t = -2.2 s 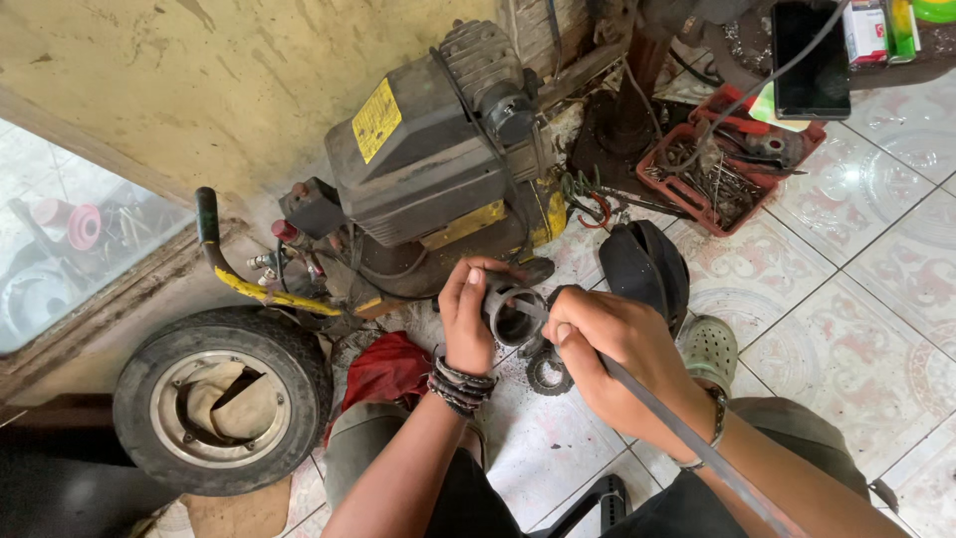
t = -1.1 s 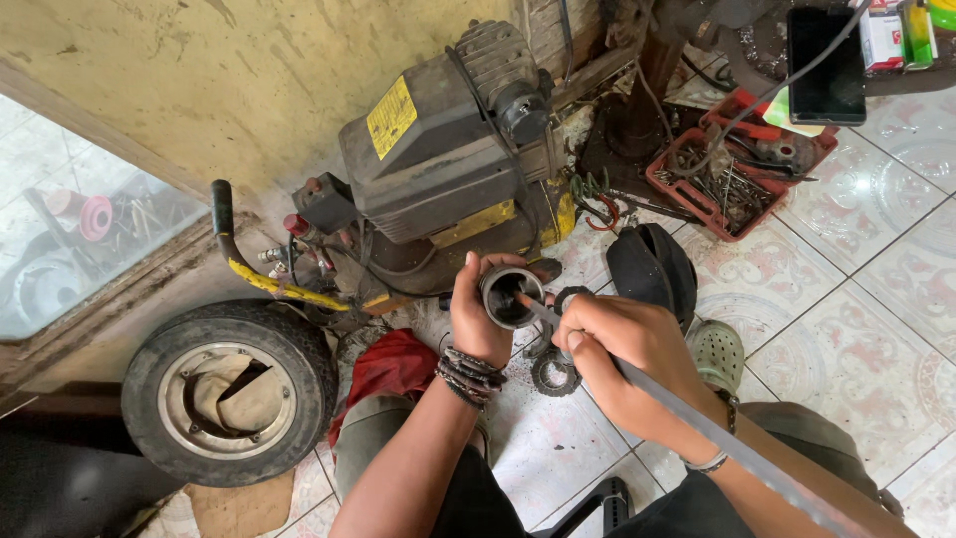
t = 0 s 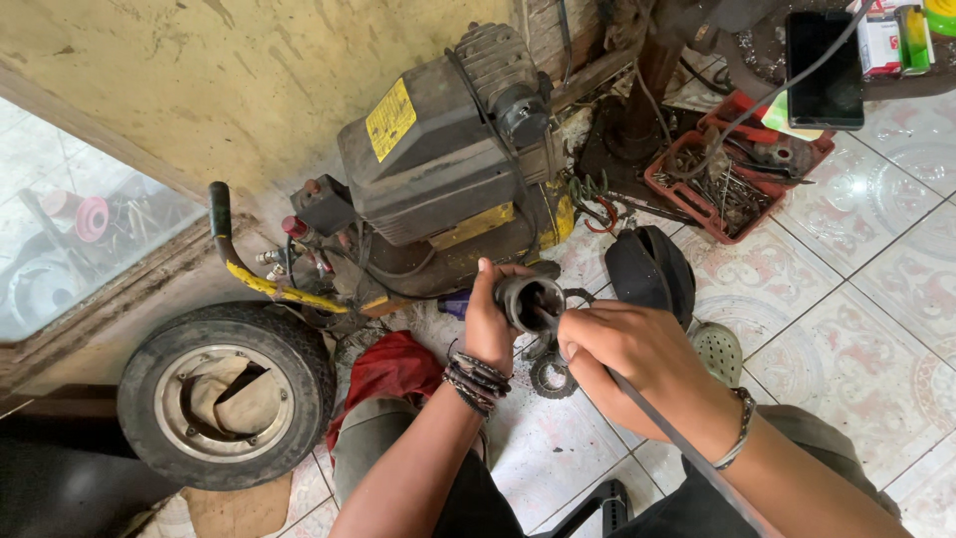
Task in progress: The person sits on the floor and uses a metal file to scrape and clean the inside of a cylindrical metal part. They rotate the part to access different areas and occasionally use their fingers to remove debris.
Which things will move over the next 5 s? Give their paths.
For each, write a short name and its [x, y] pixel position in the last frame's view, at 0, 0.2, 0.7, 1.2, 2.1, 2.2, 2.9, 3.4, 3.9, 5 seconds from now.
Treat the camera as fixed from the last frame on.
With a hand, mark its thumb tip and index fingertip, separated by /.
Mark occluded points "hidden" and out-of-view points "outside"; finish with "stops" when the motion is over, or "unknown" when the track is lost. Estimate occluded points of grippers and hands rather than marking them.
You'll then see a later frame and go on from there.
cylindrical metal piston: [529, 302] [524, 298] [520, 298] [498, 297] [506, 298] [508, 302] [515, 301] stops
long flat metal blade (file): [642, 403] [630, 407] [620, 408] [602, 419] [579, 438] [580, 441] [597, 432] [597, 431] [590, 432] [588, 427]
left hand: [481, 260]/[529, 276] [473, 256]/[525, 270] [471, 256]/[515, 263] [444, 265]/[486, 261] [456, 261]/[496, 264] [458, 263]/[500, 267] [466, 257]/[511, 267] [477, 251]/[524, 271] [488, 249]/[533, 279] [478, 249]/[524, 273]
right hand: [577, 344]/[593, 358] [582, 351]/[590, 363] [579, 353]/[584, 370] [565, 366]/[567, 378] [542, 383]/[550, 385] [544, 381]/[556, 391] [554, 390]/[567, 390] [588, 390]/[574, 396] [576, 392]/[575, 402] [580, 386]/[569, 391]

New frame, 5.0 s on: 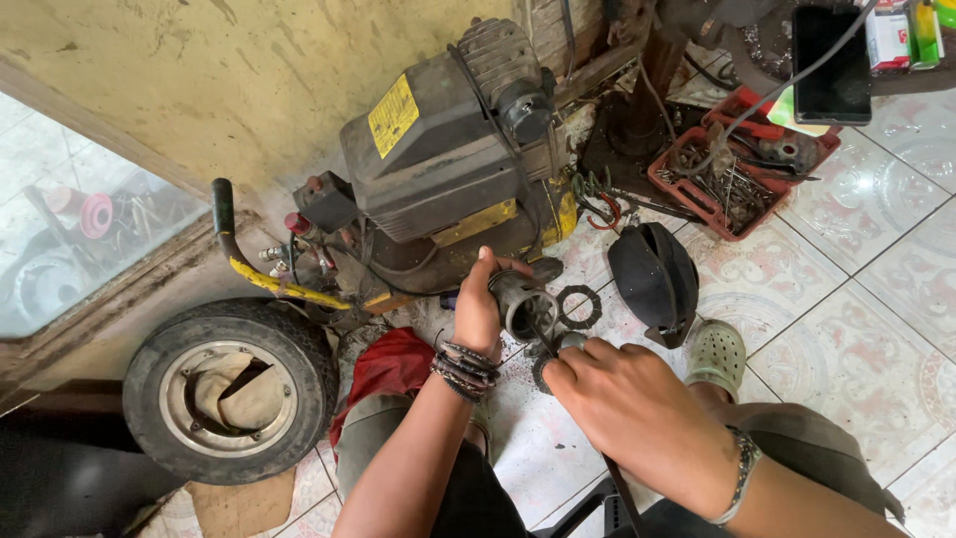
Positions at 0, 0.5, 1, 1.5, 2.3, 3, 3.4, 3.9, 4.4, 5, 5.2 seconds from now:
cylindrical metal piston: [523, 306] [518, 303] [507, 291] [512, 295] [509, 292] [513, 299] [511, 293] [492, 292] [494, 296] [524, 299] [522, 303]
long flat metal blade (file): [592, 426] [611, 419] [618, 419] [671, 369] [671, 377] [678, 384] [623, 409] [653, 385] [612, 416] [633, 405] [669, 398]
left hand: [483, 248]/[529, 272] [475, 247]/[521, 267] [456, 249]/[498, 255] [477, 255]/[503, 256] [467, 257]/[492, 256] [480, 265]/[500, 258] [472, 270]/[497, 254] [461, 257]/[473, 260] [461, 261]/[483, 256] [494, 262]/[515, 264] [492, 267]/[511, 267]
right hand: [584, 384]/[573, 390] [577, 378]/[561, 384] [590, 377]/[562, 374] [573, 335]/[550, 352] [563, 326]/[542, 355] [572, 336]/[549, 357] [573, 360]/[557, 366] [552, 337]/[526, 364] [570, 367]/[561, 381] [579, 354]/[575, 375] [583, 353]/[563, 377]

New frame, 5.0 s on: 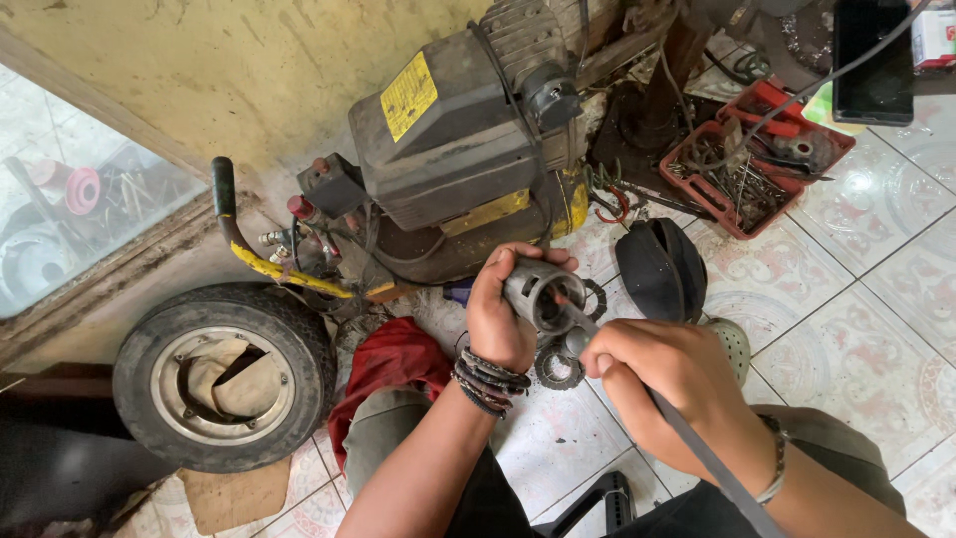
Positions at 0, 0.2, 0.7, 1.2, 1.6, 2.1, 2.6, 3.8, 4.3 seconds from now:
long flat metal blade (file): [668, 412] [704, 405] [693, 419] [690, 421] [672, 423] [683, 413] [664, 423] [642, 429] [647, 421]
right hand: [610, 357]/[604, 379] [613, 355]/[589, 380] [604, 358]/[603, 382] [605, 361]/[599, 382] [610, 371]/[604, 386] [623, 358]/[624, 383] [611, 367]/[619, 387] [607, 388]/[614, 403] [602, 382]/[606, 397]

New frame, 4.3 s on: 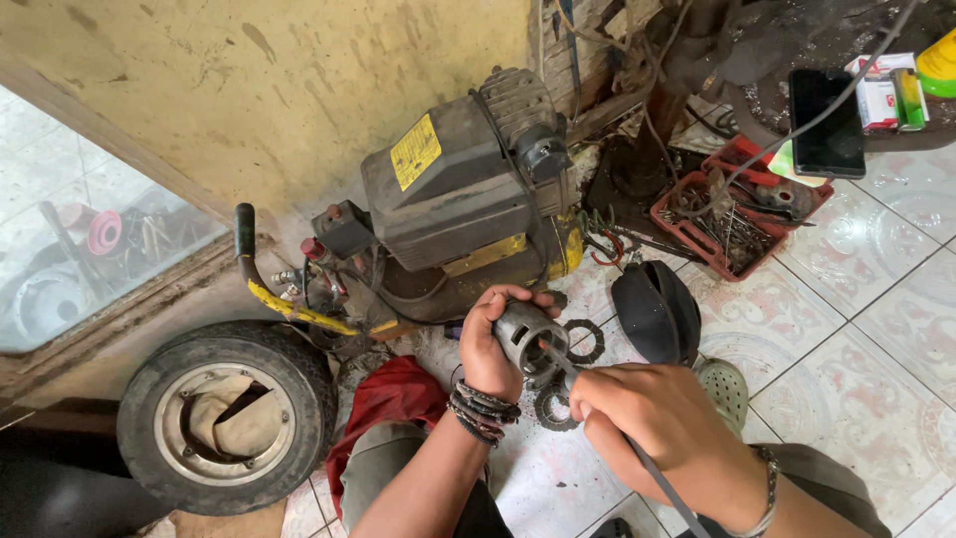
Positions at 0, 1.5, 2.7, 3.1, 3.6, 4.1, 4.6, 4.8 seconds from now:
long flat metal blade (file): [633, 447] [631, 457] [653, 461] [647, 469] [629, 462] [626, 464] [645, 458] [638, 462]
left hand: [505, 301]/[526, 298] [494, 303]/[517, 299] [487, 301]/[511, 295] [485, 299]/[510, 294] [493, 300]/[516, 296] [495, 295]/[517, 293] [502, 294]/[529, 297] [516, 295]/[542, 302]
right hand: [591, 409]/[595, 424] [577, 414]/[572, 429] [600, 425]/[607, 446] [608, 439]/[610, 448] [595, 421]/[590, 436] [592, 430]/[583, 439] [616, 425]/[602, 437] [606, 425]/[598, 437]

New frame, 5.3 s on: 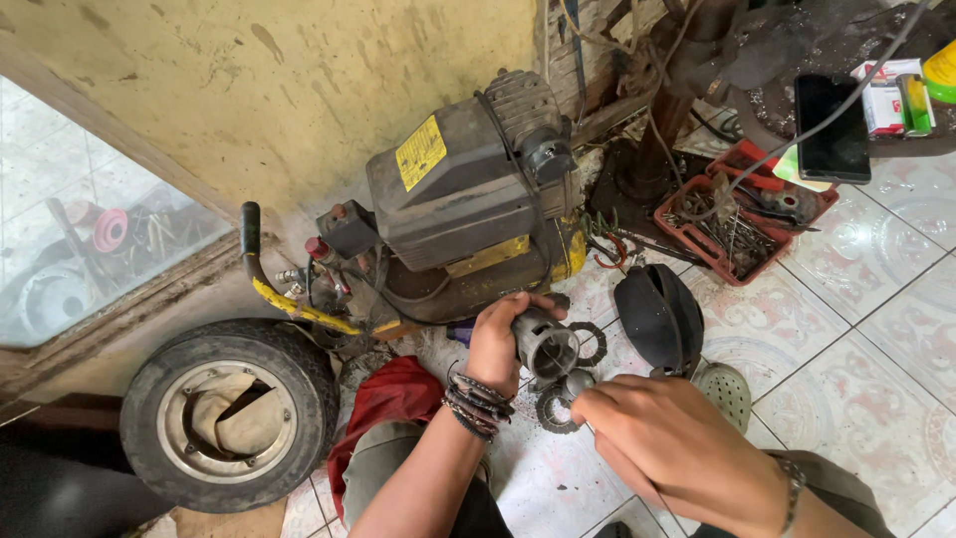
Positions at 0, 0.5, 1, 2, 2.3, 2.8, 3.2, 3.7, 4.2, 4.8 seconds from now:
cylindrical metal piston: [545, 342] [543, 341] [548, 332] [525, 325] [516, 324] [522, 322] [521, 324] [531, 328] stops
long flat metal blade (file): [635, 463] [639, 465] [653, 449] [641, 447] [671, 435] [680, 416] [711, 378] [701, 409] [668, 438] [655, 443]
left hand: [526, 296]/[551, 308] [522, 299]/[553, 306] [515, 288]/[543, 285] [492, 288]/[524, 284] [474, 294]/[506, 283] [484, 300]/[506, 289] [486, 291]/[515, 285] [494, 292]/[527, 289] [499, 292]/[534, 293] [506, 302]/[543, 298]
right hand: [606, 426]/[590, 426] [602, 413]/[592, 421] [597, 407]/[570, 412] [596, 404]/[574, 408] [590, 377]/[561, 397] [589, 360]/[562, 384] [604, 357]/[588, 377] [608, 359]/[589, 389] [601, 385]/[591, 402] [602, 395]/[594, 404]

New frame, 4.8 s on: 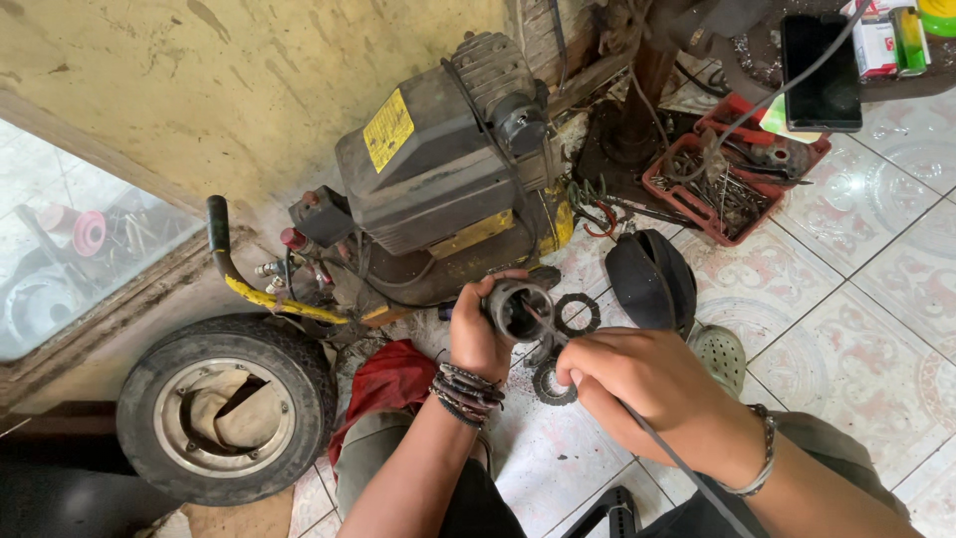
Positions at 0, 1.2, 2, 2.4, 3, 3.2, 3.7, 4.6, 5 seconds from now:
cylindrical metal piston: [520, 309] [521, 305] [530, 321] [537, 333] [540, 336] [540, 327] [521, 314] [503, 306] [496, 307]
long flat metal blade (file): [639, 420] [682, 406] [674, 414] [673, 434] [674, 432] [694, 418] [609, 444] [625, 423] [692, 412]
left hand: [487, 282]/[524, 276] [491, 277]/[538, 286] [507, 269]/[525, 307] [516, 326]/[526, 279] [524, 284]/[543, 322] [515, 275]/[557, 299] [486, 284]/[529, 269] [468, 274]/[497, 263] [462, 282]/[486, 267]
right hand: [583, 374]/[576, 384] [601, 354]/[587, 372] [616, 374]/[584, 369] [614, 396]/[571, 380] [596, 384]/[561, 385] [581, 368]/[549, 368] [560, 398]/[544, 397] [566, 372]/[546, 373] [571, 360]/[561, 387]

